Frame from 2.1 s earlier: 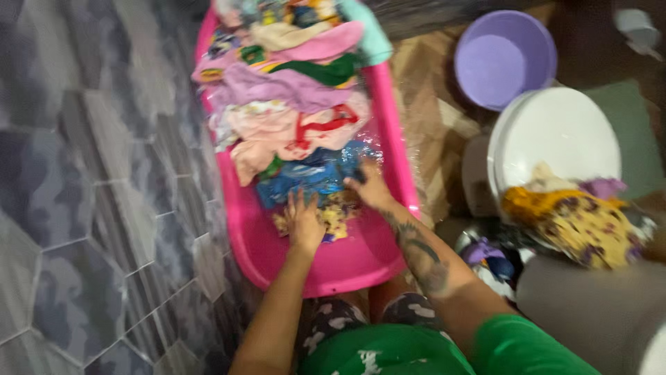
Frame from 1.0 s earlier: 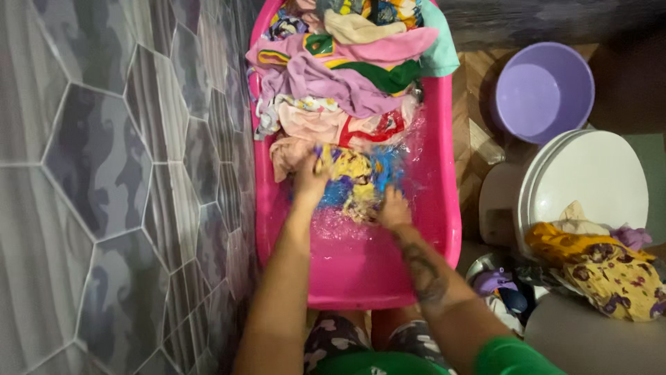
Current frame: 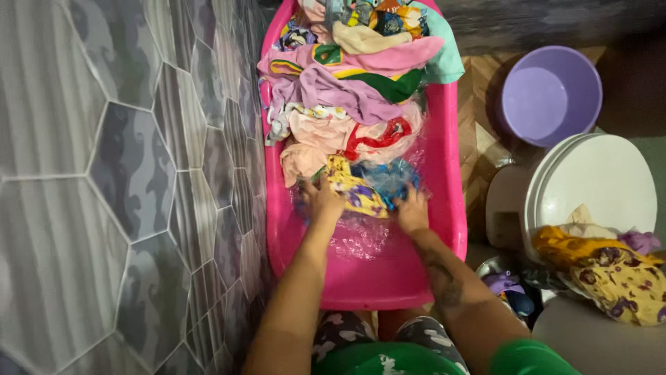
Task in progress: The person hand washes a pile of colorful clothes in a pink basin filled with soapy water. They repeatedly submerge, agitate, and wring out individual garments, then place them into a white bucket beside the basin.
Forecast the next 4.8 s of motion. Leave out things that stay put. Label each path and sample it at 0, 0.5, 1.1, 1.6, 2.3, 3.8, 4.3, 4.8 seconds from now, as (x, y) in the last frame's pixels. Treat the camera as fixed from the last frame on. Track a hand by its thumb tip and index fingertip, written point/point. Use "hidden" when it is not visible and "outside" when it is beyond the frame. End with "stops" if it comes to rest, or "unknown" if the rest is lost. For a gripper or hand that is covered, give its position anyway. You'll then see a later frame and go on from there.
yellow floral and blue clothes bundle: (356, 191) (410, 157) (489, 141) (408, 124) (568, 229) (648, 307) stops
blue and green clothes bundle: (305, 200) (305, 200) (305, 200) (305, 200) (305, 200) (368, 204) (354, 209) (380, 216)
left hand: (345, 197)/(322, 176) (420, 186)/(382, 133) (504, 173)/(521, 136) (411, 83)/(430, 93) (554, 218)/(570, 198) (348, 220)/(350, 196) (340, 190)/(345, 188) (359, 211)/(356, 206)
right hand: (392, 213)/(393, 201) (448, 168)/(439, 157) (552, 129)/(486, 112) (438, 146)/(450, 140) (654, 247)/(631, 248) (381, 187)/(391, 181) (354, 233)/(347, 226) (407, 185)/(416, 184)

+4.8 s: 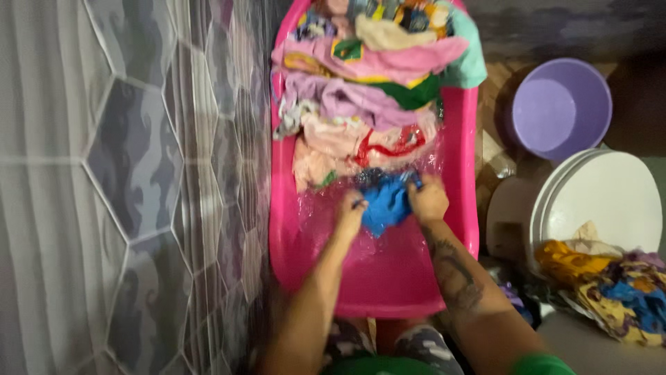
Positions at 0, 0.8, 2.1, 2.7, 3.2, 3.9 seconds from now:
blue and green clothes bundle: (385, 203) (455, 203) (379, 204) (386, 202) (501, 177) (438, 172)
left hand: (360, 204)/(357, 199) (342, 167)/(345, 161) (364, 189)/(368, 192) (368, 187)/(382, 181) (534, 207)/(511, 183) (433, 132)/(467, 140)
right hand: (409, 179)/(417, 179) (499, 200)/(493, 203) (394, 192)/(400, 190) (409, 221)/(404, 215) (554, 161)/(484, 151) (445, 191)/(462, 175)

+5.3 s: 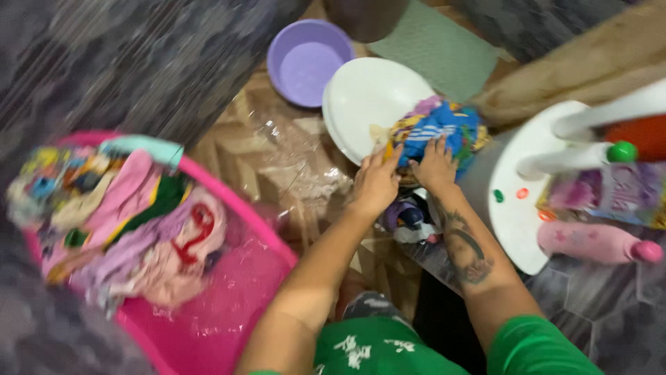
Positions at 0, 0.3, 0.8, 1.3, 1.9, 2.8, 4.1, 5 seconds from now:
blue and green clothes bundle: (442, 133) (438, 159) stops
peach garment with red print: (182, 250) (182, 250) (204, 263) (208, 280) (234, 275) (225, 282) (168, 276) (169, 290)
left hand: (397, 179)/(400, 145) (300, 203)/(298, 185) (203, 306)/(187, 292) (236, 277)/(233, 264) (222, 291)/(206, 287) (213, 272)/(211, 261) (142, 312)/(95, 313) (155, 243)/(162, 235)
right hand: (412, 161)/(431, 135) (300, 195)/(292, 182) (233, 251)/(221, 239) (209, 294)/(210, 291) (229, 282)/(216, 251) (211, 313)/(194, 297) (171, 240)/(155, 261) (146, 373)/(148, 359)

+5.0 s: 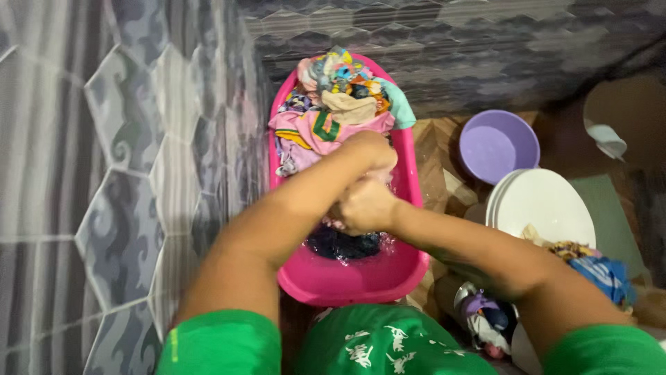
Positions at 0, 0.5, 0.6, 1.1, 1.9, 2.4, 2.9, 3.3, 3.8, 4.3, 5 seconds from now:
peach garment with red print: (364, 185) (421, 183) (470, 209) (563, 285) (545, 284) stops
gray and white sock: (487, 333) (487, 333) (487, 333) (487, 333) (487, 333) (487, 333) (487, 333) (487, 333) (481, 324) (551, 298) (328, 190)
left hand: (386, 152)/(387, 152) (414, 162)/(412, 157) (452, 191)/(450, 184) (538, 271)/(571, 271) (506, 247)/(536, 240) (418, 207)/(451, 194) (429, 232)/(454, 219) (450, 313)/(466, 306) (439, 306)/(449, 301) (464, 305)/(475, 293) (302, 211)/(300, 206)
right hand: (333, 218)/(341, 211) (487, 186)/(475, 190) (535, 206)/(529, 211) (542, 277)/(576, 274) (524, 241)/(540, 222) (453, 194)/(460, 174) (444, 246)/(461, 231) (435, 332)/(451, 329) (449, 336)/(453, 337) (536, 332)/(540, 308) (342, 204)/(347, 200)

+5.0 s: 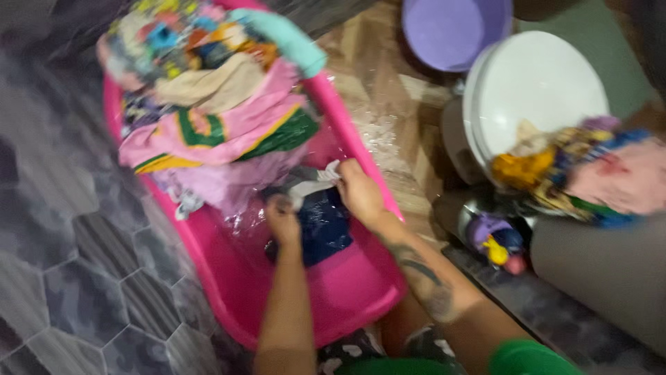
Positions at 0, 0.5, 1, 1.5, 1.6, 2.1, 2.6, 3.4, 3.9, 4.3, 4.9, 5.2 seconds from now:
gray and white sock: (310, 185) (284, 236) (319, 218) (332, 180) (338, 171) (377, 158) outside outside stops
navy blue garment: (317, 227) (317, 227) (317, 227) (317, 227) (317, 227) (317, 227) (317, 227) (317, 227) (304, 235) (277, 253) (320, 206) (316, 248)
left hand: (295, 202)/(290, 198) (285, 203)/(299, 201) (293, 209)/(294, 205) (331, 184)/(335, 173) (334, 185)/(335, 170) (393, 136)/(378, 150) (655, 255)/outside (379, 206)/(376, 181) (282, 254)/(275, 244) (303, 205)/(306, 200) (306, 236)/(281, 215) (340, 247)/(287, 216)
right hand: (338, 184)/(342, 175) (280, 247)/(280, 236) (346, 200)/(352, 190) (325, 212)/(313, 183) (328, 210)/(319, 175) (377, 174)/(385, 150) outside (409, 189)/(403, 165) (307, 232)/(314, 220) (255, 312)/(256, 301) (359, 213)/(356, 208) (331, 252)/(320, 243)

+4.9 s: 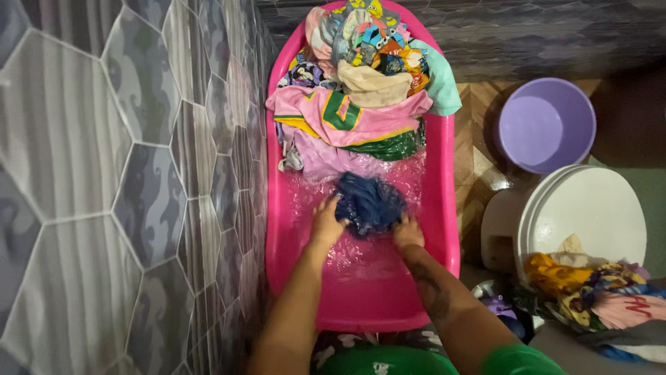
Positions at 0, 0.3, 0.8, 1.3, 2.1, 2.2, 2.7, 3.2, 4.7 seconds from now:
navy blue garment: (369, 204) (382, 219) (475, 204) (407, 177) (622, 287) outside (633, 328) (630, 335) (630, 335)
pink jersey with green and yellow trim: (352, 118) (352, 118) (352, 118) (352, 118) (352, 118) (352, 118) (352, 118) (352, 118) (328, 207)
lilac garment: (331, 159) (331, 159) (331, 159) (331, 159) (331, 159) (331, 159) (331, 159) (331, 159) (320, 172)
left hand: (347, 222)/(335, 196) (384, 237)/(351, 194) (495, 245)/(476, 175) (395, 145)/(421, 152) (641, 302)/(623, 269) outside (623, 349)/outside (471, 229)/(494, 202) (322, 224)/(302, 208)
right hand: (393, 227)/(391, 223) (403, 225)/(392, 216) (505, 168)/(449, 176) (414, 220)/(434, 214) outside outside (608, 323)/(634, 324) (501, 223)/(504, 198) (345, 206)/(353, 165)

